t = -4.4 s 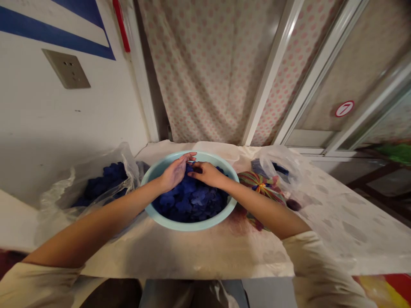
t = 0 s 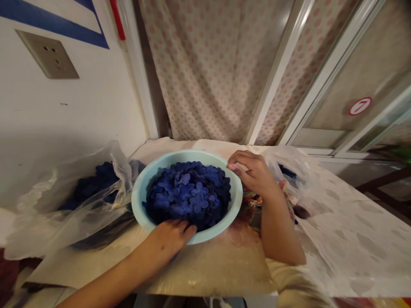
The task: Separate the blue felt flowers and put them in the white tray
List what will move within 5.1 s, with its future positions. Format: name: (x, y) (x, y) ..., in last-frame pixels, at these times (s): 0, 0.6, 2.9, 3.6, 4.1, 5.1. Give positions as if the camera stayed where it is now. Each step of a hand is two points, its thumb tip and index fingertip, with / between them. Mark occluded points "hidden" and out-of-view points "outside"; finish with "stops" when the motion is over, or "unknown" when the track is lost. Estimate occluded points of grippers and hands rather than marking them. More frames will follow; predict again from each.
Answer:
light blue basin of felt flowers: (187, 196) (187, 196) (189, 157) stops
white plastic tray: (218, 148) (218, 148) (202, 235) (199, 237) (194, 226) (191, 234)
small stack of blue felt flowers: hidden hidden (149, 214) (143, 220) (162, 231) (196, 193)
left hand: (184, 239)/(195, 232) (180, 235)/(192, 232) (135, 225)/(148, 215) (144, 223)/(145, 215) (158, 225)/(167, 220) (196, 188)/(195, 191)
right hand: (227, 167)/(228, 171) (242, 159)/(239, 160) (253, 254)/(255, 268) (252, 259)/(247, 268) (217, 261)/(216, 238) (197, 189)/(203, 196)

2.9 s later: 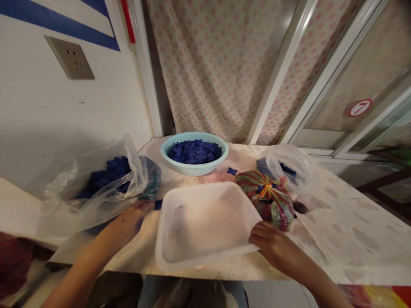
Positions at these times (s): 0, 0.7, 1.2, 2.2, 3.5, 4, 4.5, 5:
white plastic tray: (207, 224) (204, 226) (200, 215) (198, 220) stops
small stack of blue felt flowers: (158, 204) (152, 210) (174, 216) (202, 185) stops
single blue felt flower: hidden hidden hidden hidden hidden hidden (210, 182) (209, 196)
left hand: (146, 213)/(157, 205) (153, 212)/(153, 205) (170, 210)/(177, 207) (203, 180)/(201, 183) (197, 177)/(201, 184) (204, 184)/(201, 188) (199, 182)/(200, 187) (202, 186)/(201, 187)
right hand: (254, 240)/(256, 253) (253, 245)/(248, 254) (222, 245)/(220, 226) (203, 181)/(208, 188) (203, 185)/(206, 187) (201, 187)/(204, 190) (209, 178)/(212, 180) (201, 184)/(208, 184)

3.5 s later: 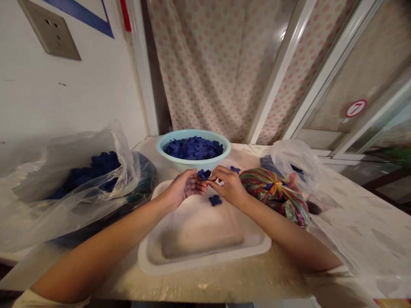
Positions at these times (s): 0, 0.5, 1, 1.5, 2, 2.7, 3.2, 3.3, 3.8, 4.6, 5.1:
single blue felt flower: hidden hidden (215, 177) (214, 194) stops
single blue felt flower: hidden hidden hidden hidden (212, 168) (204, 202) stops
left hand: (199, 172)/(203, 180) (209, 179)/(204, 184) (202, 178)/(202, 183) (206, 181)/(204, 184) (208, 179)/(202, 184) (208, 182)/(203, 188) (202, 177)/(201, 181) (201, 177)/(201, 178) (199, 175)/(202, 174) (202, 179)/(202, 170) (200, 180)/(202, 171)
right hand: (207, 181)/(210, 184) (205, 183)/(208, 187) (213, 173)/(217, 175) (205, 178)/(212, 180) (211, 168)/(217, 175) (206, 178)/(213, 180) (206, 177)/(205, 177) (205, 178)/(205, 180) (206, 181)/(207, 183) (203, 187)/(204, 184) (207, 185)/(203, 186)

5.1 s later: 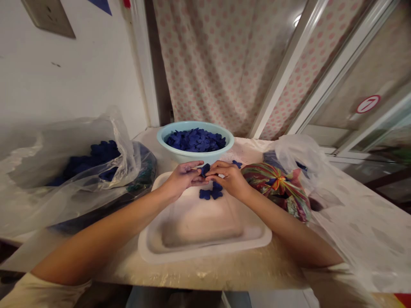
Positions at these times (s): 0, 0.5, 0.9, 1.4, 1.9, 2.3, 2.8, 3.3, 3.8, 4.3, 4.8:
left hand: (202, 172)/(204, 163) (203, 172)/(204, 164) (202, 173)/(205, 165) (206, 178)/(206, 164) (210, 180)/(203, 160) (210, 183)/(204, 160) (211, 184)/(202, 160) (210, 182)/(204, 158) (209, 181)/(201, 157) (210, 180)/(198, 155) (212, 180)/(198, 154)

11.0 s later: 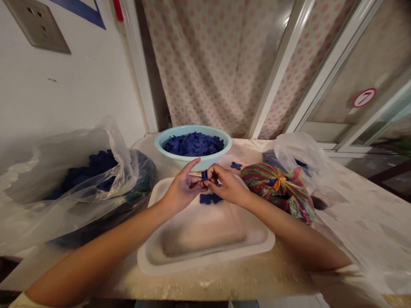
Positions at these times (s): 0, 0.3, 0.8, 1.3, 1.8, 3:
small stack of blue felt flowers: (205, 176) (206, 175) (205, 175) (206, 177) (208, 182) (210, 184)
left hand: (210, 184)/(200, 160) (210, 182)/(209, 178) (208, 179)/(202, 185) (209, 180)/(200, 186) (212, 187)/(203, 193) (214, 188)/(205, 193)
right hand: (207, 184)/(211, 181) (209, 181)/(215, 182) (210, 182)/(212, 183) (348, 180)/(343, 184) (321, 199)/(326, 201) (311, 198)/(335, 200)

